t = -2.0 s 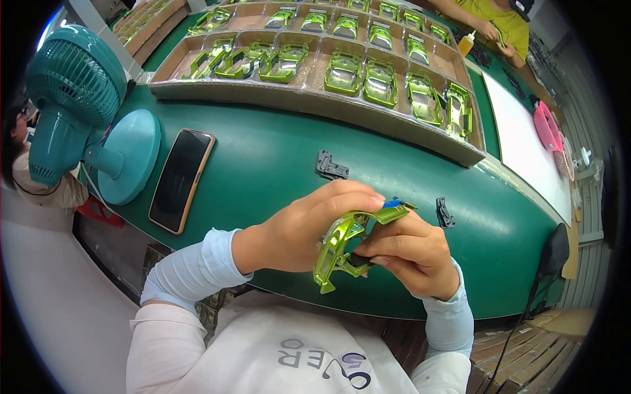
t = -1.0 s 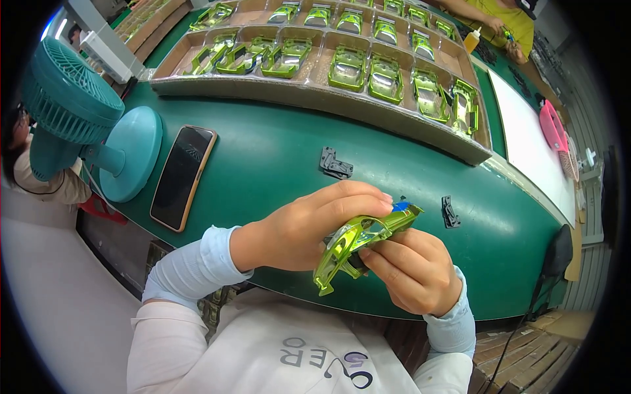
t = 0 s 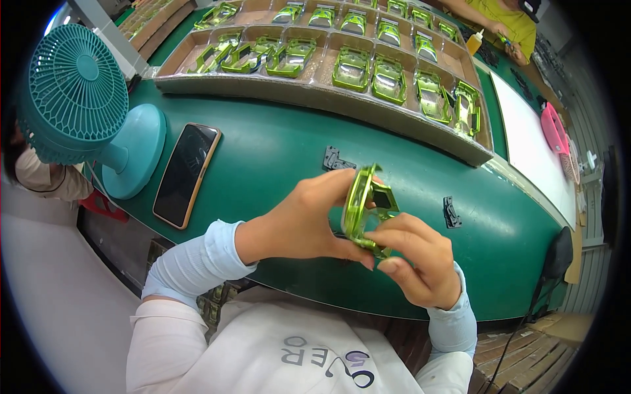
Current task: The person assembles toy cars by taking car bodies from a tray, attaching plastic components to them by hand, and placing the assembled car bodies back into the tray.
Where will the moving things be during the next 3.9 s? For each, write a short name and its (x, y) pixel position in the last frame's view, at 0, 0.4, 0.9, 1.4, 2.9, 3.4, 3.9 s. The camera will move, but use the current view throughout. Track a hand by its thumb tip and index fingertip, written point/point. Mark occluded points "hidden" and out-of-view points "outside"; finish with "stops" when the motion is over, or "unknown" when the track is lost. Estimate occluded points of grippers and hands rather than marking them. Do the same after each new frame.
green toy car body: (366, 212) (375, 206) (376, 229) (360, 243) (359, 265) (366, 256) (369, 243)
left hand: (368, 264)/(382, 190) (382, 256)/(373, 171) (360, 236)/(369, 205) (352, 208)/(360, 193) (360, 221)/(372, 209) (352, 222)/(349, 218) (356, 214)/(362, 203)
right hand: (379, 258)/(375, 243) (398, 210)/(384, 212) (384, 216)/(373, 218) (359, 243)/(370, 216) (387, 205)/(396, 174) (381, 204)/(371, 199) (397, 195)/(388, 192)

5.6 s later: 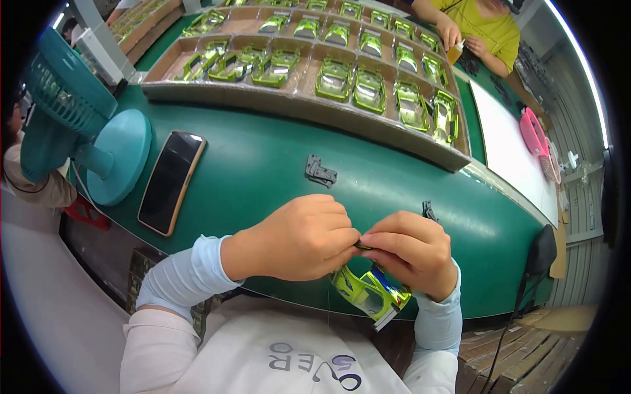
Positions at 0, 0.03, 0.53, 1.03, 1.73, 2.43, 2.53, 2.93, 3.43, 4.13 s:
green toy car body: (365, 279) (364, 279) (370, 250) (344, 192) (360, 204) (357, 204) (355, 195) (356, 193) (388, 253) (397, 253)
left hand: (344, 247)/(352, 237) (344, 249)/(351, 239) (363, 227)/(361, 182) (367, 211)/(349, 165) (335, 175)/(360, 169) (330, 172)/(354, 174) (329, 169)/(351, 171) (329, 171)/(350, 172) (392, 213)/(399, 197) (399, 205)/(405, 177)
right hand: (367, 251)/(369, 235) (366, 253)/(369, 237) (394, 232)/(405, 220) (376, 231)/(384, 210) (395, 197)/(356, 184) (390, 204)/(365, 191) (380, 207)/(371, 181) (389, 200)/(393, 183) (399, 211)/(410, 197) (419, 203)/(419, 195)

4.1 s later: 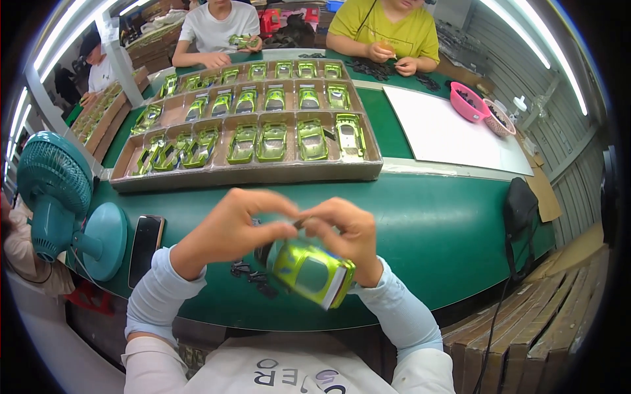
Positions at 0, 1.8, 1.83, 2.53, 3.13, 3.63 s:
green toy car body: (306, 266) (284, 239) (286, 242) (286, 276) (292, 271) (295, 235)
left hand: (288, 227)/(292, 203) (288, 230)/(306, 223) (293, 238)/(311, 225) (284, 246)/(287, 235) (287, 244)/(284, 234) (270, 229)/(298, 205)
right hand: (313, 220)/(310, 213) (301, 233)/(291, 220) (301, 230)/(292, 217) (294, 244)/(294, 232) (298, 237)/(293, 221) (341, 196)/(324, 192)

